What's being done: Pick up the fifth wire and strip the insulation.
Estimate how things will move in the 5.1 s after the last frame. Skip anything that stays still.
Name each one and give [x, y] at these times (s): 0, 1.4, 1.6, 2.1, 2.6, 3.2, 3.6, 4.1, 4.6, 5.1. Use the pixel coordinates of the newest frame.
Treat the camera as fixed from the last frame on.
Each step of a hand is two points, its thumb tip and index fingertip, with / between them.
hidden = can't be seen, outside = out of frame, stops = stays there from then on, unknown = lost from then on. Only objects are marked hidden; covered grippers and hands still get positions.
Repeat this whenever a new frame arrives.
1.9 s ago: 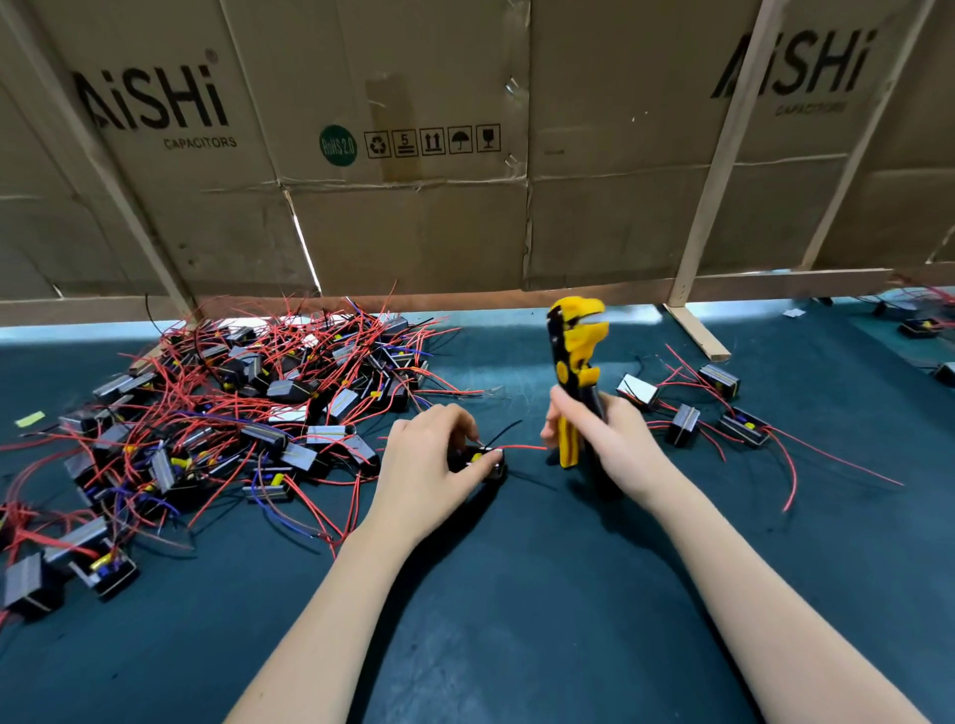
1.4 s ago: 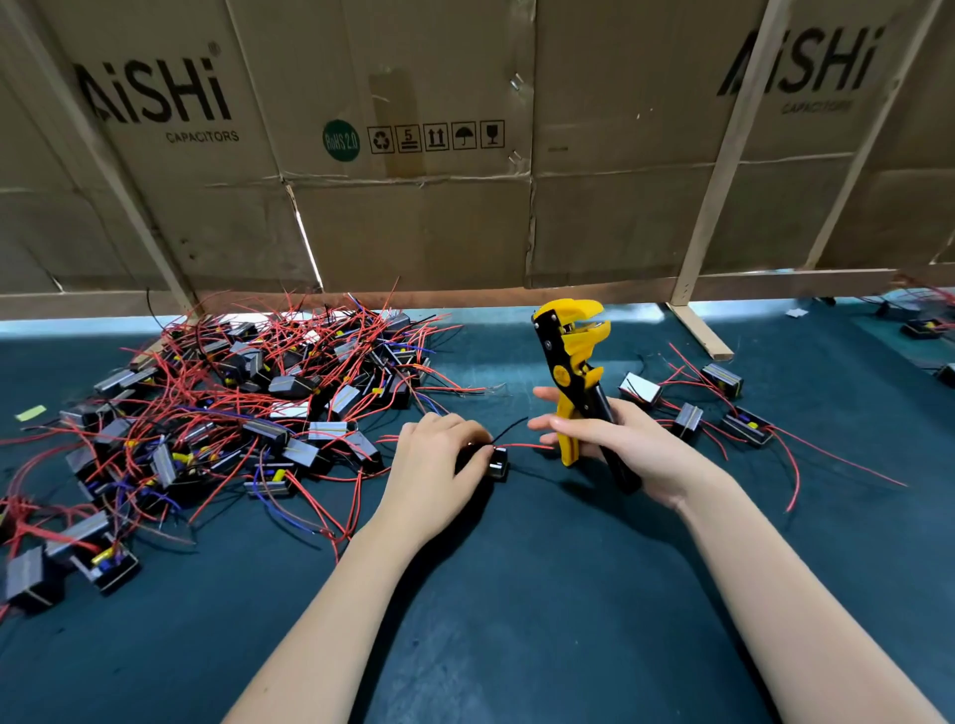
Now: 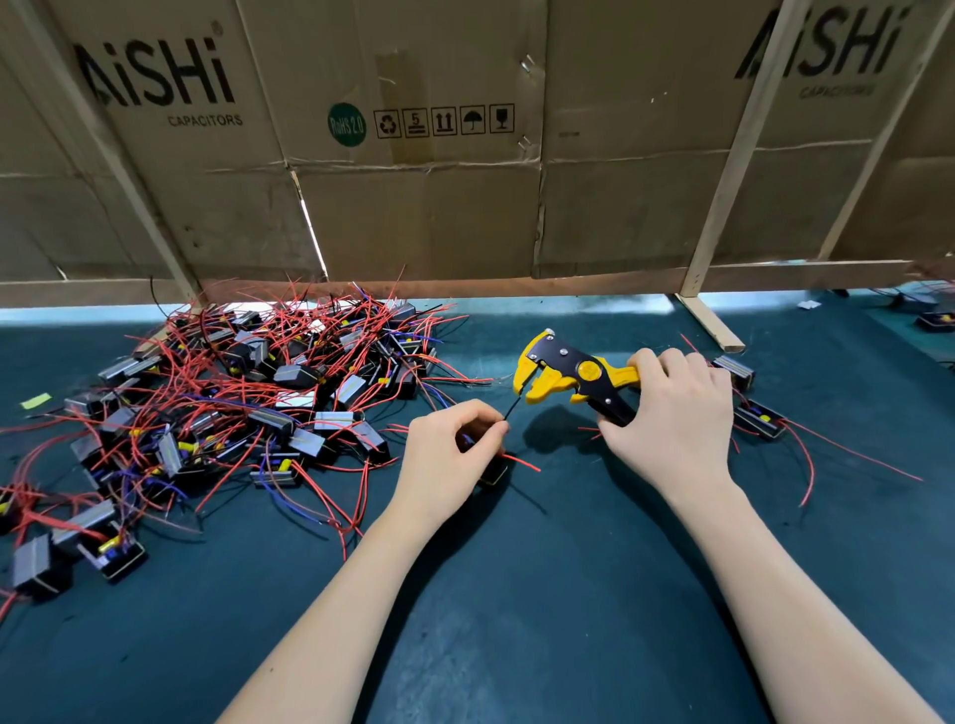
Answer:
yellow and black wire stripper: [588, 373] [602, 374] [602, 370] [589, 379] [586, 382] [583, 383] [611, 361] [623, 352] [627, 345] [530, 426]
small black module with wires: [491, 467] [493, 463] [480, 461] [481, 463] [477, 462] [479, 463] [518, 431] [577, 422] [577, 422] hidden
left hand: [500, 426]/[503, 436] [510, 447]/[514, 446] [498, 431]/[498, 418] [501, 434]/[498, 443] [494, 436]/[488, 444] [497, 436]/[493, 443] [512, 424]/[521, 396] [386, 422]/[345, 368] [377, 420]/[370, 401] [409, 408]/[386, 408]
right hand: [610, 409]/[646, 384] [599, 401]/[647, 383] [599, 399]/[646, 382] [588, 411]/[636, 393] [585, 414]/[634, 392] [585, 413]/[637, 417] [605, 392]/[658, 375] [617, 383]/[663, 365] [615, 374]/[660, 361] [524, 458]/[556, 433]

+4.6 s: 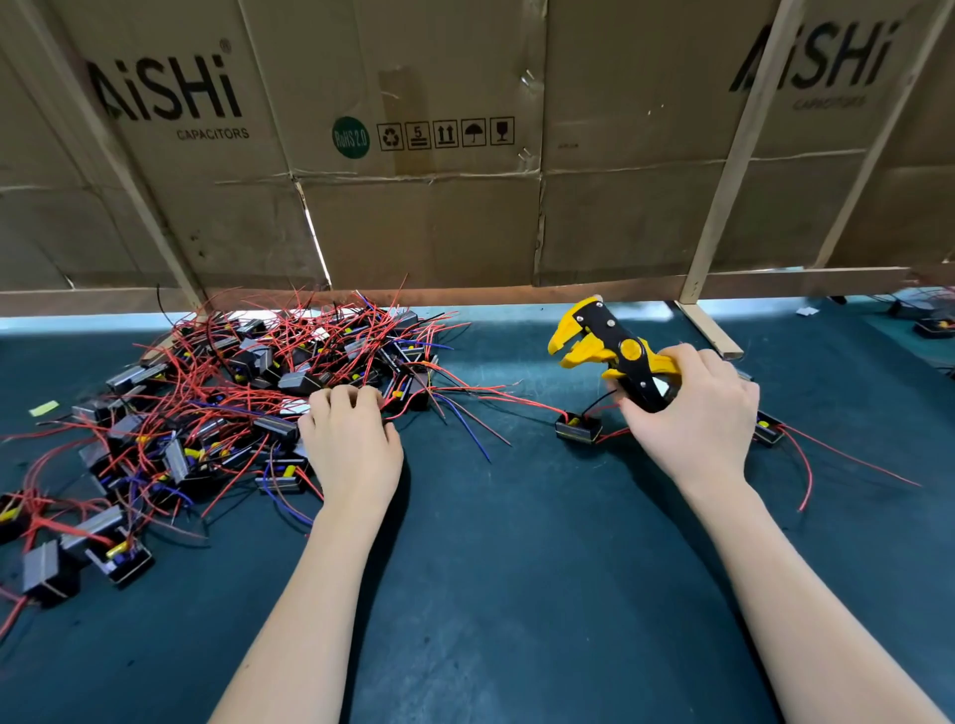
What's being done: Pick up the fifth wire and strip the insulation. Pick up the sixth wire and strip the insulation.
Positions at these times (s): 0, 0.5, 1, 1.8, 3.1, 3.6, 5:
yellow and black wire stripper: [627, 352] [531, 433] [609, 364] [609, 363] [605, 362] [602, 364] [604, 376]
small black module with wires: hidden hidden [368, 397] [374, 394] [518, 463] [498, 428] [502, 498]
left hand: [380, 427]/[373, 408] [411, 415]/[389, 414] [404, 411]/[380, 410] [378, 406]/[368, 383] [533, 464]/[530, 456] [502, 438]/[470, 414] [515, 433]/[502, 429]
right hand: [616, 380]/[659, 368] [526, 464]/[557, 440] [586, 388]/[633, 408] [576, 381]/[589, 412] [576, 382]/[592, 414] [573, 382]/[589, 413] [599, 406]/[650, 391]

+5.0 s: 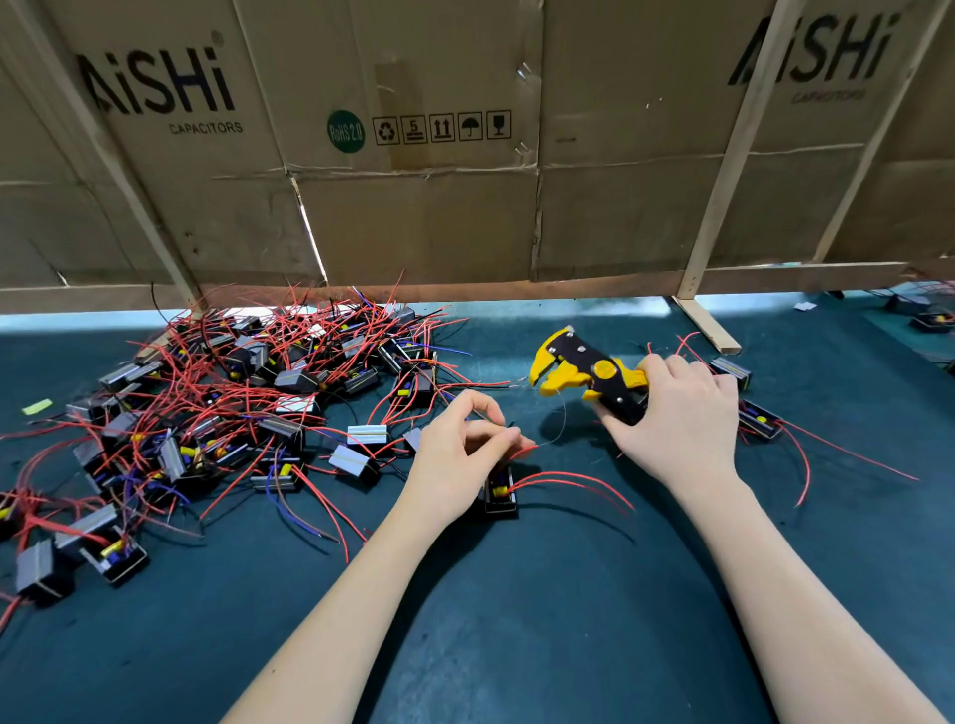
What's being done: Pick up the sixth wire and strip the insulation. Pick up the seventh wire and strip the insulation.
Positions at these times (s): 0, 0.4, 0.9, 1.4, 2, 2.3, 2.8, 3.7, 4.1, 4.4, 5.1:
yellow and black wire stripper: [601, 372] [571, 392] [566, 397] [589, 382] [578, 395] [577, 397] [615, 363] [657, 323] [647, 329] [641, 333] [635, 336]
small black module with wires: [500, 494] [500, 493] [499, 498] [501, 500] [487, 481] [488, 482] [494, 462] [641, 438] [641, 438] hidden hidden
small black module with wires: [367, 436] [367, 436] [367, 436] [367, 436] [367, 436] [367, 436] [367, 436] hidden hidden hidden [505, 462]
left hand: [513, 429]/[499, 425] [504, 428]/[495, 431] [505, 432]/[495, 435] [514, 457]/[514, 459] [494, 428]/[497, 431] [496, 428]/[498, 433] [526, 452]/[511, 442] [420, 427]/[400, 416] [412, 427]/[393, 402] [402, 425]/[392, 406] [522, 460]/[520, 445]
right hand: [597, 401]/[648, 386] [569, 420]/[617, 400] [565, 426]/[615, 421] [580, 411]/[631, 398] [576, 430]/[622, 412] [574, 427]/[620, 427] [604, 393]/[654, 381] [624, 342]/[663, 348] [617, 350]/[654, 354] [613, 354]/[652, 356] [608, 358]/[648, 358]

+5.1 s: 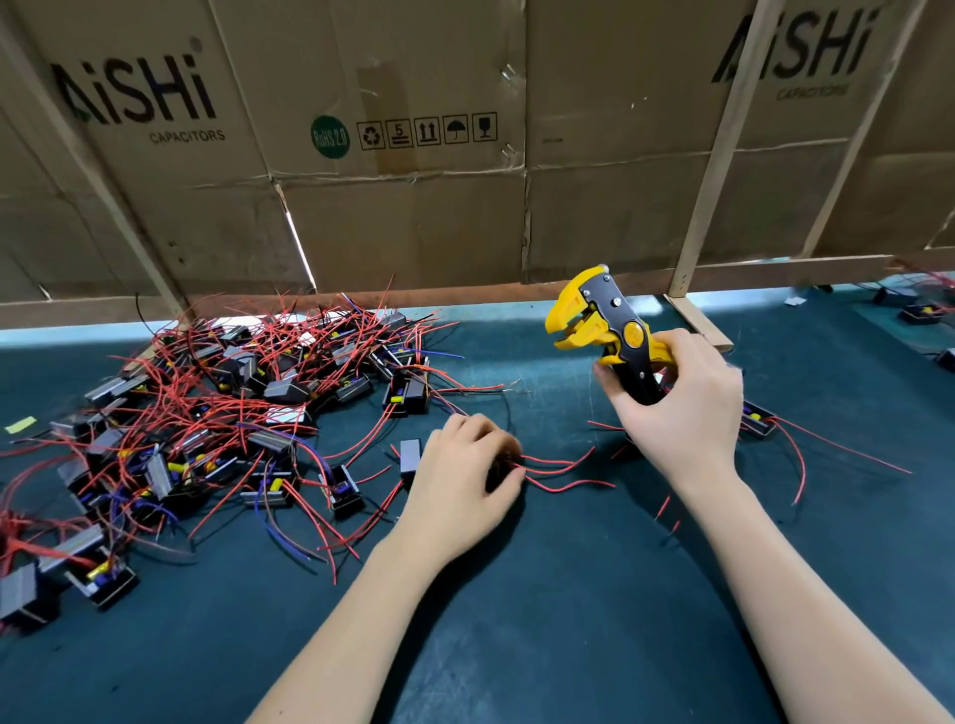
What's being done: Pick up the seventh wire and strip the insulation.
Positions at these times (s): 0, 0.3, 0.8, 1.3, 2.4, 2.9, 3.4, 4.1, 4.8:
yellow and black wire stripper: [627, 337] [621, 343] [591, 367] [590, 372] [583, 382] [593, 378] [580, 380] [578, 384] [578, 390]
small black module with wires: [500, 469] [470, 459] [483, 470] [495, 486] [503, 474] [478, 478] [478, 490] [476, 490] [472, 496]
left hand: [517, 465]/[514, 450] [484, 439]/[483, 437] [479, 420]/[482, 424] [476, 448]/[467, 451] [514, 433]/[527, 441] [502, 420]/[511, 433] [489, 423]/[501, 440] [486, 433]/[498, 450] [497, 441]/[492, 429]
right hand: [600, 360]/[640, 359] [597, 368]/[637, 366] [583, 399]/[628, 377] [585, 404]/[628, 381] [578, 411]/[625, 394] [589, 409]/[634, 390] [573, 413]/[619, 392] [575, 414]/[622, 397] [576, 420]/[625, 427]

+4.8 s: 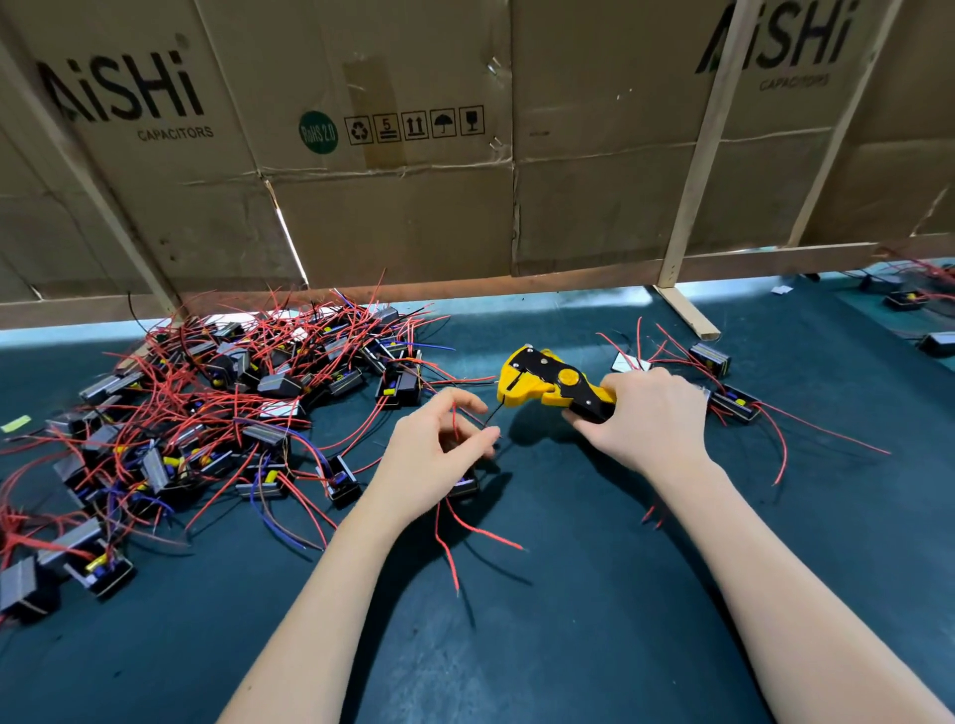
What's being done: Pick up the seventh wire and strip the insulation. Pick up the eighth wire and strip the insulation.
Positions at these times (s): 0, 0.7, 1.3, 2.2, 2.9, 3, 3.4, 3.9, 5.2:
yellow and black wire stripper: [567, 379] [549, 385] [555, 381] [572, 366] [593, 337] [573, 351] [551, 397] [592, 346] [639, 317]
small black module with wires: [463, 484] hidden hidden [466, 441] [600, 430] [600, 430] hidden hidden hidden
small black module with wires: hidden hidden hidden hidden [420, 451] [420, 451] [447, 458] [444, 459] [507, 445]
left hand: [487, 430]/[482, 418] [489, 413]/[480, 460] [485, 417]/[485, 461] [485, 428]/[467, 434] [401, 419]/[380, 420] [419, 419]/[399, 425] [429, 417]/[410, 412] [386, 408]/[392, 381] [479, 397]/[500, 400]
right hand: [565, 409]/[613, 414] [548, 412]/[595, 391] [550, 411]/[596, 396] [563, 395]/[610, 376] [576, 365]/[613, 349] [556, 391]/[585, 372] [557, 421]/[595, 402] [558, 372]/[585, 385] [601, 339]/[624, 359]

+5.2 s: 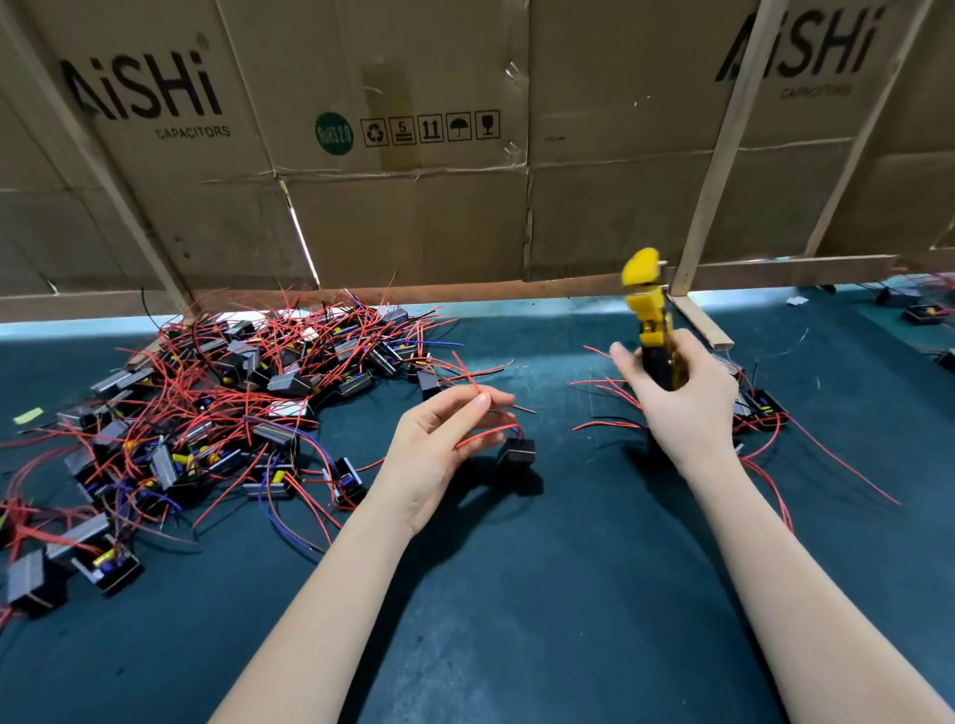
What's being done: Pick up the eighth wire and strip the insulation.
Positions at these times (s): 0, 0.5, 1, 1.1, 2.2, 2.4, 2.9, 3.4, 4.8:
yellow and black wire stripper: [654, 325] [636, 332] [607, 356] [605, 362] [572, 393] [566, 396] [553, 398] [547, 402] [549, 407]
small black module with wires: [516, 452] [528, 487] [523, 479] [521, 475] [488, 456] [494, 451] [486, 450] [483, 457] [476, 452]
left hand: [490, 403]/[510, 406] [537, 452]/[518, 443] [520, 460]/[528, 449] [520, 472]/[529, 452] [486, 427]/[485, 434] [495, 424]/[493, 433] [479, 428]/[484, 435] [475, 436]/[482, 443] [482, 431]/[472, 425]
right hand: [614, 347]/[638, 367] [602, 359]/[632, 369] [595, 386]/[633, 368] [597, 392]/[634, 371] [574, 424]/[606, 403] [568, 428]/[600, 403] [559, 425]/[595, 408] [562, 434]/[594, 426] [555, 435]/[589, 427]

